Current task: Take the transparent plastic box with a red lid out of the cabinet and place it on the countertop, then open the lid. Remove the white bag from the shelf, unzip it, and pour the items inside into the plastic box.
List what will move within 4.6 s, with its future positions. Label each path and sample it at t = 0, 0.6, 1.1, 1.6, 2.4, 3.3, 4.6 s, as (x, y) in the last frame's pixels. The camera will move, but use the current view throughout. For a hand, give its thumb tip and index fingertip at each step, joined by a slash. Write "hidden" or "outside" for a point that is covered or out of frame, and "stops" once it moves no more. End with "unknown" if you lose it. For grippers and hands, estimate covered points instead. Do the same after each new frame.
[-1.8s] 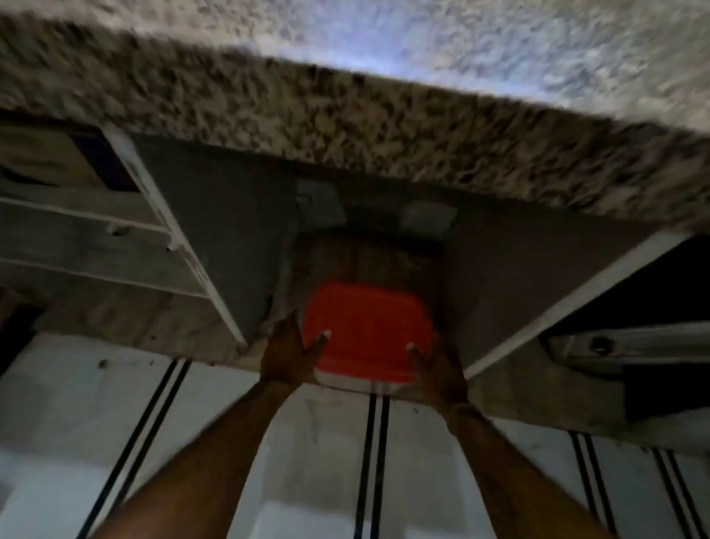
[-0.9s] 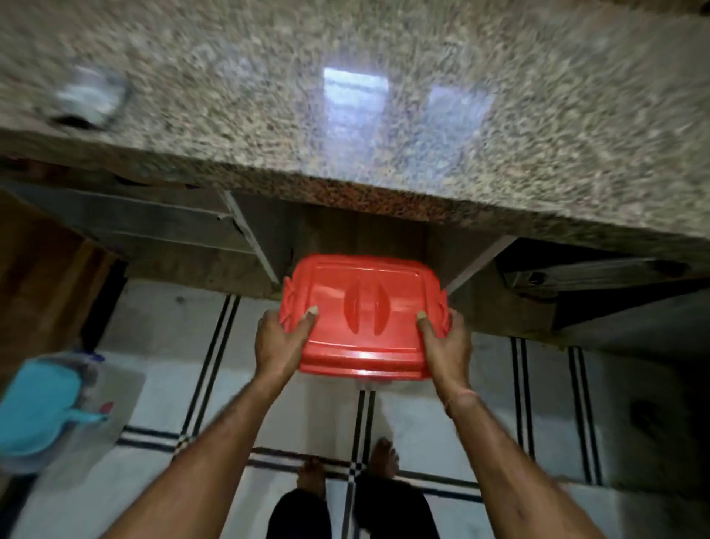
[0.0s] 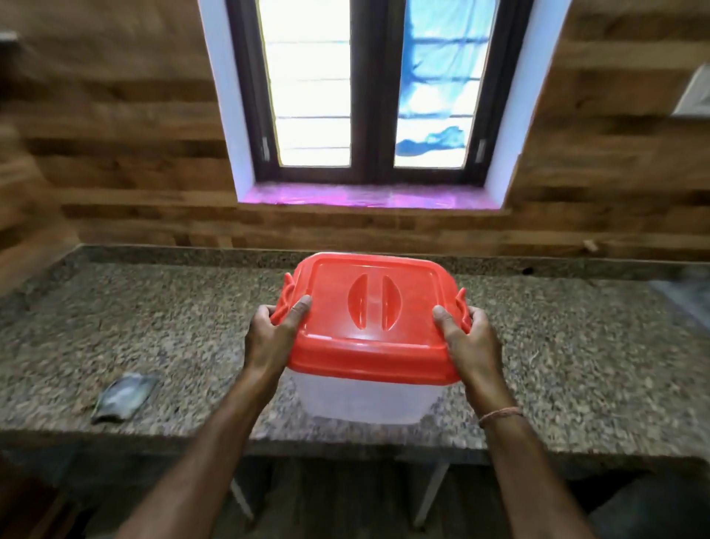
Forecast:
transparent plastic box: (366, 396) (386, 344) (379, 342) (373, 344) (375, 311) (386, 298) (321, 292)
red plastic lid: (373, 315) (376, 300) (376, 304) (378, 307) (418, 266) (482, 366) hidden
left hand: (308, 295)/(293, 310) (323, 268)/(320, 293) (317, 268)/(321, 282) (329, 275)/(323, 281) (366, 224)/(351, 228) (450, 283)/(435, 292) (142, 172)/(116, 162)
right hand: (437, 303)/(453, 305) (429, 270)/(438, 284) (436, 270)/(432, 296) (457, 276)/(450, 287) (467, 256)/(481, 249) (531, 347)/(547, 340) (203, 149)/(209, 152)

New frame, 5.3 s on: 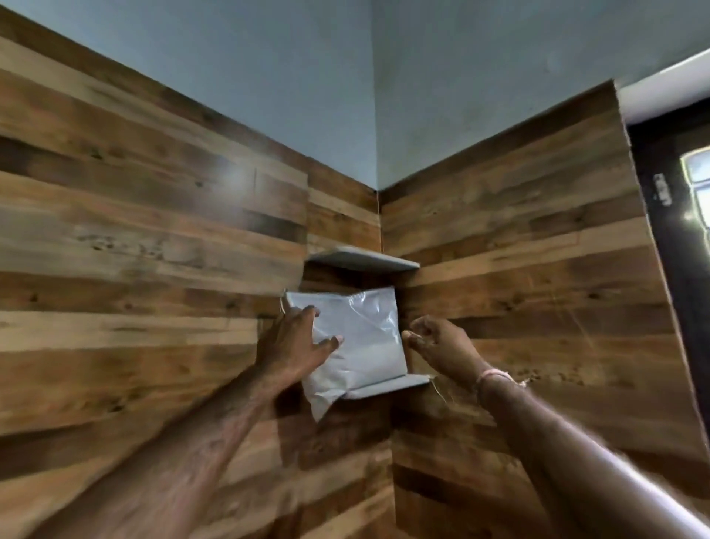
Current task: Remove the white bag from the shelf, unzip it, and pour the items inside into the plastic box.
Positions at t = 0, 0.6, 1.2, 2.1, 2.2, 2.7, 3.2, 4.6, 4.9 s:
white zippered bag: (349, 345) (344, 353) (371, 334) hidden hidden hidden hidden hidden hidden
left hand: (344, 335)/(320, 312) (320, 293)/(308, 290) (343, 267)/(332, 272) unknown
right hand: (403, 336)/(413, 338) (352, 304)/(343, 281) (417, 285)/(419, 290) unknown

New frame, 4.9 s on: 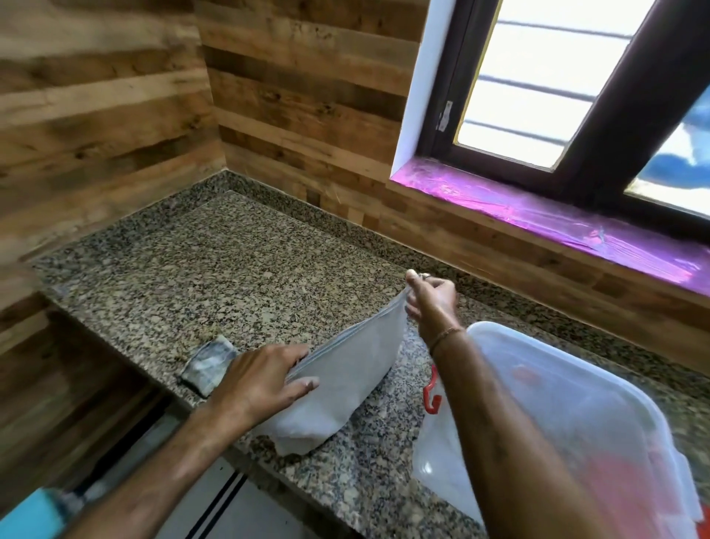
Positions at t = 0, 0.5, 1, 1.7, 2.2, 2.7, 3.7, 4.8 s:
white zippered bag: (338, 380) (338, 388) (330, 388) (337, 370) (337, 377) (343, 390) (338, 392) (424, 264)
left hand: (321, 375)/(310, 355) (355, 342)/(350, 343) (359, 344)/(356, 349) (281, 351)/(286, 372) (276, 398)/(283, 410) (282, 456)/(269, 401) (284, 382)/(307, 410) (352, 303)/(366, 296)
right hand: (404, 271)/(416, 283) (364, 323)/(363, 327) (373, 321)/(361, 334) (395, 267)/(416, 284) (400, 282)/(403, 288) (417, 306)/(420, 304) (370, 323)/(389, 325) (505, 195)/(508, 215)

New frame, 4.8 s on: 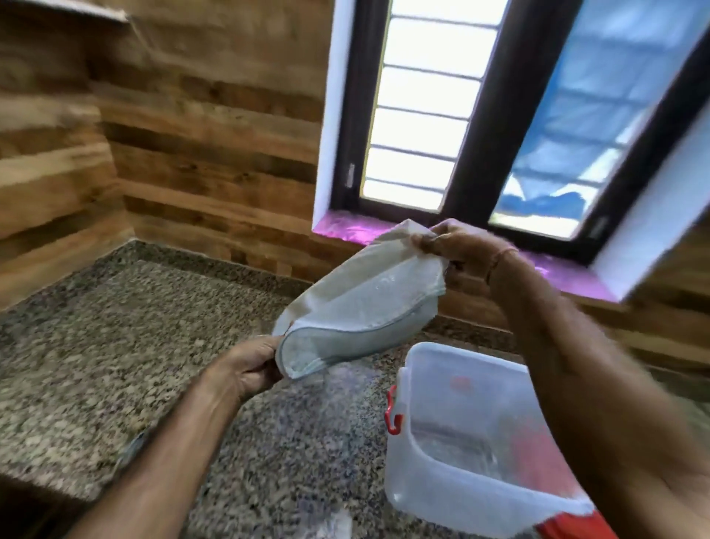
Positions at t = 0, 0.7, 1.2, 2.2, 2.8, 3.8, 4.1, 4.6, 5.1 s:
white zippered bag: (362, 302) (524, 357) (518, 381) (503, 391) (507, 406) (495, 398) (490, 398) (486, 392) (509, 396)
left hand: (306, 349)/(317, 340) (486, 359)/(462, 348) (485, 360)/(445, 350) (464, 370)/(438, 348) (486, 373)/(455, 356) (410, 343)/(420, 341) (411, 342)/(418, 360) (406, 333)/(395, 342) (524, 333)/(512, 352)
right hand: (411, 240)/(416, 255) (603, 330)/(571, 338) (587, 386)/(555, 387) (585, 366)/(575, 366) (572, 377)/(565, 365) (577, 362)/(574, 365) (564, 356)/(571, 362) (562, 357)/(570, 358) (578, 338)/(581, 339)

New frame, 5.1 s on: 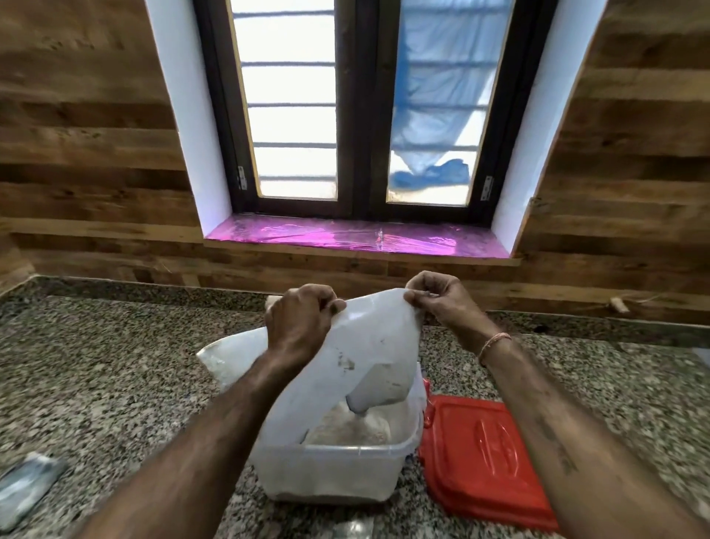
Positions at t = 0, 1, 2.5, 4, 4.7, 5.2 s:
white zippered bag: (333, 361) (329, 347) (319, 345) (328, 351) (327, 358) (326, 364)
left hand: (343, 297)/(327, 317) (353, 278)/(345, 285) (349, 261)/(338, 276) (345, 282)/(330, 299) (356, 290)/(341, 308) (328, 300)/(320, 308)
right hand: (401, 294)/(405, 294) (411, 281)/(399, 281) (368, 361)/(381, 373) (388, 296)/(399, 282) (389, 306)/(391, 285) (382, 319)/(378, 309)

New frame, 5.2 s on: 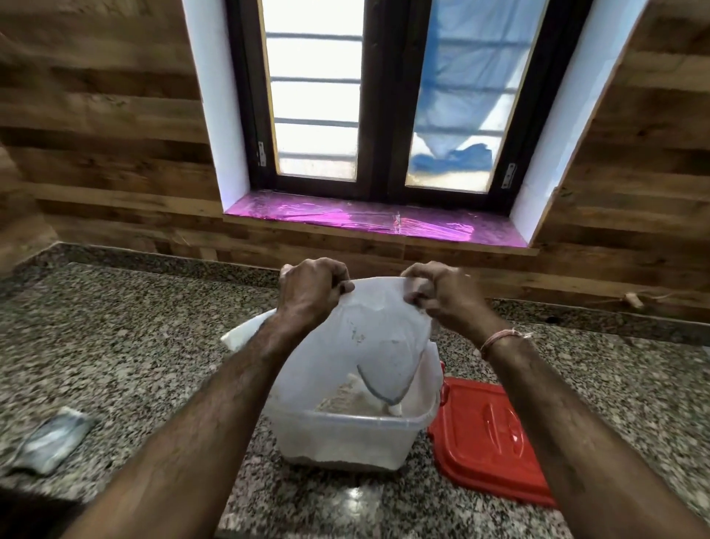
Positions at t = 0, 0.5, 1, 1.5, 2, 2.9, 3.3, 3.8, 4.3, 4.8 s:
white zippered bag: (349, 339) (348, 347) (348, 346) (349, 333) (356, 337) (341, 341) (335, 331) (331, 326) (338, 324) (333, 315)
left hand: (354, 278)/(346, 285) (313, 302)/(317, 306) (315, 285)/(310, 286) (307, 281)/(275, 239) (314, 297)/(301, 255) (373, 289)/(362, 280) (344, 282)/(334, 291) (330, 267)/(330, 280) (327, 253)/(312, 268) (327, 255)/(296, 267)
right hand: (405, 299)/(402, 289) (392, 302)/(391, 297) (336, 295)/(347, 292) (354, 274)/(359, 282) (365, 283)/(360, 289) (388, 271)/(387, 264) (440, 247)/(472, 220) (410, 306)/(414, 305) (413, 303)/(412, 312) (413, 303)/(417, 313)

